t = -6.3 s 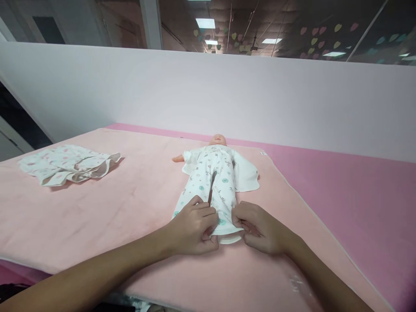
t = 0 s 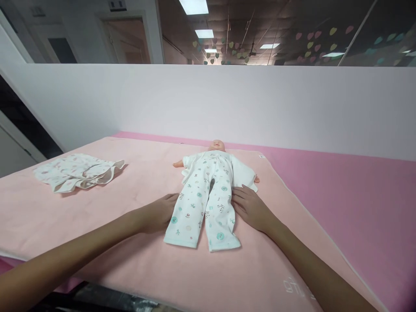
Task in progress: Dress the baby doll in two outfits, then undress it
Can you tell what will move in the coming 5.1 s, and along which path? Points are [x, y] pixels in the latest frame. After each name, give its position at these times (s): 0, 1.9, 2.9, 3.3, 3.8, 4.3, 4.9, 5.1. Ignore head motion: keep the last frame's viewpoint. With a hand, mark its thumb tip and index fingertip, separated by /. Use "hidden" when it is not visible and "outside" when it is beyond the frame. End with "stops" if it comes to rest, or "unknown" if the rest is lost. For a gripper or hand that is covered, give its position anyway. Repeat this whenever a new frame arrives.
white printed baby shirt: [228, 166] [222, 165] [212, 165] [213, 167] [214, 169] [213, 169] [212, 161] [211, 162]
right hand: [233, 202]/[225, 203] [251, 182]/[258, 189] [235, 192]/[241, 198] [239, 177]/[242, 187] [226, 149]/[233, 156] [226, 148]/[227, 152] unknown

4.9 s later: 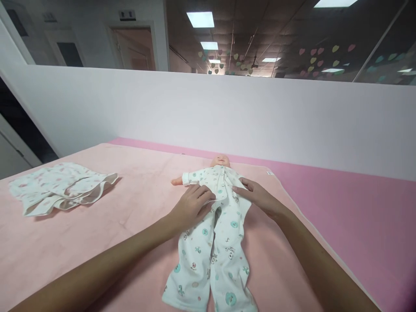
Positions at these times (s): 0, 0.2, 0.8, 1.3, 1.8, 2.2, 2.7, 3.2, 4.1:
left hand: [209, 202]/[214, 201] [200, 206]/[208, 207] [191, 206]/[191, 201] [222, 188]/[222, 186] [221, 189]/[220, 191] [221, 188]/[222, 189] [222, 188]/[222, 189] [225, 194]/[224, 191] [224, 187]/[217, 191]

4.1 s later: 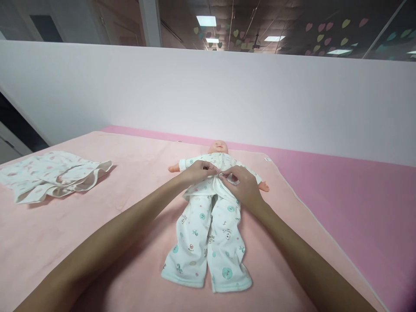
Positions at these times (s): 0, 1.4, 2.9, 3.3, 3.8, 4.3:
left hand: [221, 172]/[214, 175] [221, 163]/[217, 165] [221, 160]/[213, 164] [221, 161]/[217, 158] [219, 153]/[221, 151] [222, 153]/[221, 152]
right hand: [222, 176]/[224, 177] [224, 163]/[225, 162] [224, 163]/[225, 162] [227, 155]/[226, 152] stops

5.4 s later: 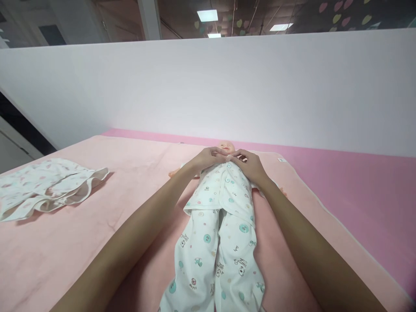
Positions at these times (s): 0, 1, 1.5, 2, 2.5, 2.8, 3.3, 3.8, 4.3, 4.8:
left hand: [232, 159]/[227, 155] [230, 158]/[229, 156] [228, 158]/[227, 154] [229, 158]/[228, 157] [228, 158]/[230, 158] [228, 158]/[229, 158] [227, 158]/[225, 156] [188, 209]/[194, 198] [184, 212]/[180, 217] [182, 251]/[167, 254]
right hand: [230, 156]/[229, 157] [232, 157]/[230, 155] [233, 158]/[231, 157] [234, 155]/[232, 155] [233, 156]/[234, 155] [233, 158]/[234, 155] [234, 158]/[235, 157] [255, 238]/[249, 220] [258, 233]/[260, 241] outside

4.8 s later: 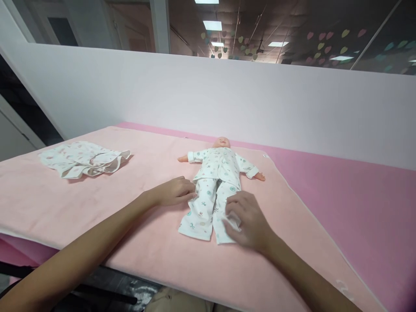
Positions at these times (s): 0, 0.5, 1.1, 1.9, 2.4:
white printed baby pants: [213, 205] [214, 206] [212, 209] [215, 205] [216, 215]
left hand: [196, 194]/[186, 199] [187, 241]/[184, 222] [172, 237]/[167, 242] [217, 243]/[214, 237] [211, 198]/[198, 199]
right hand: [226, 218]/[228, 216] [206, 238]/[213, 237] [218, 245]/[225, 243] [252, 250]/[261, 246] [239, 204]/[254, 219]

